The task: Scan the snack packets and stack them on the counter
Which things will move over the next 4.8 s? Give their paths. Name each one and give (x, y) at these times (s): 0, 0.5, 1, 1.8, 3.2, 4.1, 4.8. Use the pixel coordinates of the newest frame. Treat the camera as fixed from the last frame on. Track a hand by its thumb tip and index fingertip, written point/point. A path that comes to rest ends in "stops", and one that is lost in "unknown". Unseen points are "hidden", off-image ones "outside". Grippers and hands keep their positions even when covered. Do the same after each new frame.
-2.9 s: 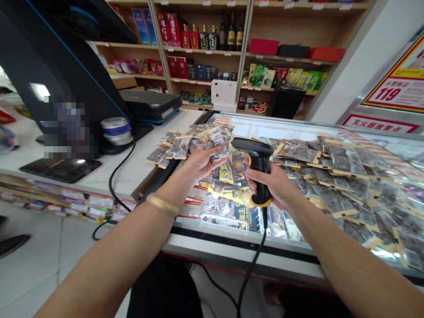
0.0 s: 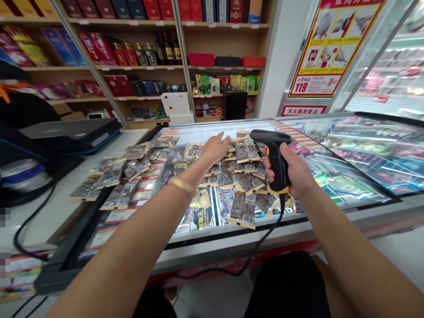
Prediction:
black and yellow barcode scanner: (275, 155) (192, 165) (169, 180) (169, 182) (173, 175) (289, 156) (200, 167)
dark snack packet with tan edges: hidden hidden (116, 168) (141, 162) (144, 158) (248, 137) (247, 139)
left hand: (229, 137)/(224, 134) (145, 166)/(137, 153) (126, 171)/(118, 166) (143, 159)/(148, 154) (146, 155)/(150, 150) (252, 141)/(240, 128) (155, 161)/(146, 146)
right hand: (278, 141)/(267, 154) (184, 151)/(188, 164) (157, 165)/(164, 178) (156, 172)/(171, 182) (162, 160)/(172, 175) (296, 138)/(277, 153) (192, 147)/(194, 166)

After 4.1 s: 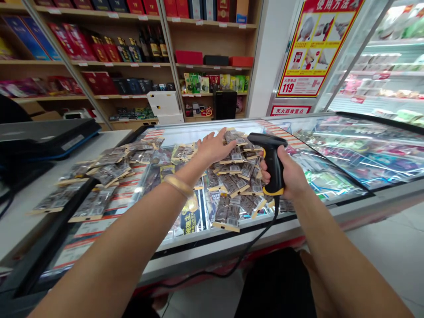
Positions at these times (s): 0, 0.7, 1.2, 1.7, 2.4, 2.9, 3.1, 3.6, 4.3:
black and yellow barcode scanner: (272, 158) (179, 172) (162, 184) (166, 184) (160, 194) (160, 194) (163, 192) (209, 162) (268, 157)
dark snack packet with tan edges: (93, 203) (100, 203) (104, 202) (124, 182) (119, 180) (116, 180) (117, 181) (162, 152) (231, 140)
left hand: (238, 143)/(226, 130) (134, 166)/(125, 150) (119, 202)/(111, 185) (140, 167)/(131, 166) (131, 167)/(127, 168) (131, 167)/(126, 169) (131, 169)/(126, 170) (169, 137)/(168, 134) (230, 140)/(221, 129)
right hand: (276, 140)/(260, 154) (169, 152)/(174, 170) (154, 166)/(155, 185) (155, 168)/(159, 184) (142, 182)/(164, 195) (144, 182)/(160, 196) (149, 180)/(161, 194) (206, 140)/(200, 159) (272, 139)/(258, 154)

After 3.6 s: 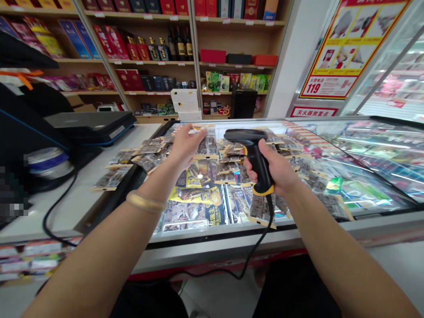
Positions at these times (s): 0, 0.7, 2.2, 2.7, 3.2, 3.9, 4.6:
black and yellow barcode scanner: (254, 155) (309, 155) (205, 170) (204, 174) (196, 182) (199, 181) (301, 142)
dark snack packet with tan edges: (206, 142) (278, 135) hidden hidden hidden hidden hidden
dark snack packet with tan edges: (150, 161) (150, 161) (141, 167) (153, 178) (157, 167) (158, 166) (256, 129)
left hand: (209, 129)/(206, 127) (263, 137)/(252, 126) (165, 168)/(139, 150) (166, 166)/(153, 156) (155, 154)/(150, 154) (155, 155)/(152, 155) (246, 115)/(246, 115)
right hand: (255, 133)/(242, 152) (317, 137)/(297, 152) (199, 154)/(198, 169) (195, 159)/(198, 174) (185, 174)/(195, 184) (188, 169)/(194, 183) (311, 119)/(288, 139)

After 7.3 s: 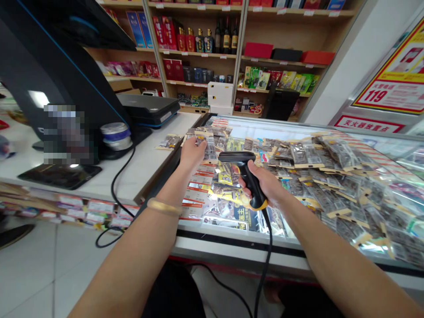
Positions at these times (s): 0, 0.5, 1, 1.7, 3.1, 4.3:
black and yellow barcode scanner: (246, 173) (247, 173) (306, 159) (372, 160) (282, 163) (227, 167)
dark snack packet with tan edges: (207, 148) hidden hidden (316, 144) hidden hidden
dark snack packet with tan edges: (170, 142) (170, 142) (170, 142) (170, 142) (170, 142) (171, 127)
right hand: (244, 161)/(239, 174) (243, 162)/(239, 175) (317, 138)/(294, 158) (396, 139)/(356, 155) (288, 146)/(276, 163) (224, 151)/(220, 167)

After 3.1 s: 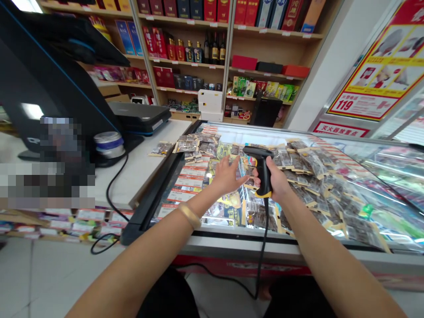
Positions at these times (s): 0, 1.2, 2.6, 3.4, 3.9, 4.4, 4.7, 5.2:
black and yellow barcode scanner: (262, 166) (215, 171) (235, 175) (277, 161) (297, 180) (274, 169) (240, 154) (227, 158)
dark snack packet with tan edges: (162, 148) (164, 135) (205, 165) (231, 165) (263, 192) (255, 183) hidden hidden
left hand: (247, 176)/(238, 156) (169, 138)/(169, 139) (196, 171)/(209, 158) (220, 174)/(234, 155) (273, 212)/(262, 176) (259, 196)/(252, 167) (198, 145)/(188, 136) (192, 149)/(176, 138)
right hand: (265, 152)/(257, 166) (212, 157)/(209, 171) (233, 169)/(235, 181) (280, 149)/(267, 160) (302, 170)/(284, 176) (279, 157)/(265, 169) (240, 138)/(235, 154) (225, 148)/(222, 159)

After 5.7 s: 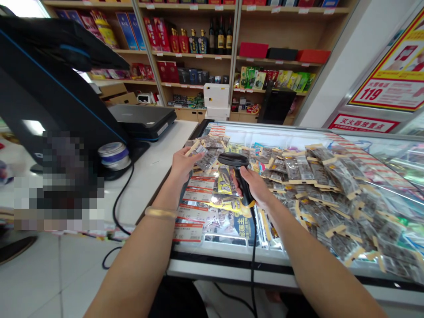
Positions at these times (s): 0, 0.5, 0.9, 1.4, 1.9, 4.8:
black and yellow barcode scanner: (238, 173) (233, 180) (235, 177) (297, 160) (324, 161) (248, 175)
dark snack packet with tan edges: (202, 156) (201, 158) (201, 157) (254, 154) (269, 158) hidden
left hand: (208, 154)/(198, 150) (207, 153)/(201, 148) (208, 151)/(200, 149) (259, 144)/(247, 139) (272, 151)/(267, 146) unknown
right hand: (239, 165)/(235, 175) (231, 175)/(232, 182) (234, 172)/(232, 179) (308, 150)/(286, 159) (344, 152)/(311, 159) (251, 164)/(242, 174)

